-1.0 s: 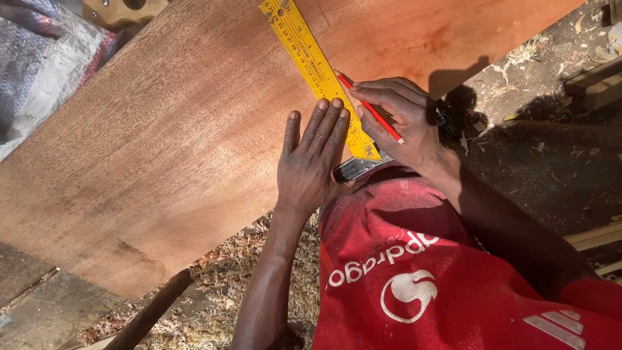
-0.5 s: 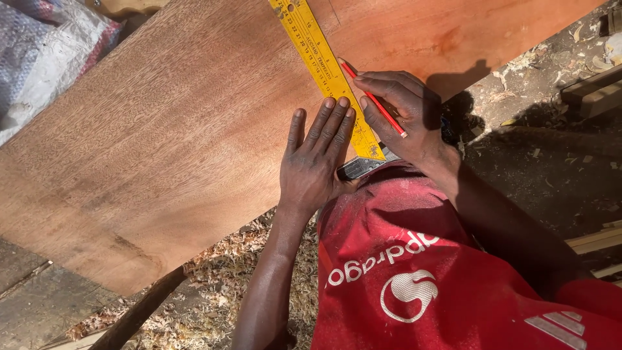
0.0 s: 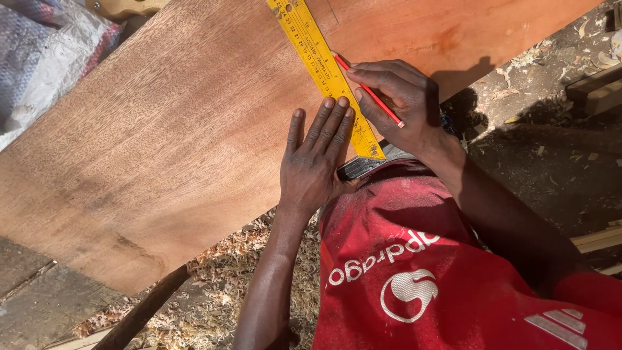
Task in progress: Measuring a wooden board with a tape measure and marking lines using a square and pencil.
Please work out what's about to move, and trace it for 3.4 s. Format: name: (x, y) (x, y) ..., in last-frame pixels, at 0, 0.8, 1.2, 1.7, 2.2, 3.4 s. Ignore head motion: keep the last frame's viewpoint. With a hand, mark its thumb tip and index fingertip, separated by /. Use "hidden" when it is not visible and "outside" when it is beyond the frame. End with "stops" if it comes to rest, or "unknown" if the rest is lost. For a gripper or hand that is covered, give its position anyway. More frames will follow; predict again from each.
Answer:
yellow try square: (322, 70) (327, 71) (328, 74) (331, 80) (294, 112) (244, 208)
red pencil: (368, 90) (395, 126) (395, 134) (423, 189) (431, 199) (407, 75)
left hand: (375, 178)/(351, 112) (373, 175)/(352, 111) (370, 178)/(351, 112) (377, 188)/(350, 112) (354, 196)/(326, 180) (325, 212)/(310, 222)
right hand: (355, 89)/(350, 73) (386, 134)/(373, 115) (382, 130)/(376, 121) (409, 189)/(400, 182) (417, 196)/(409, 192) (369, 70)/(385, 82)

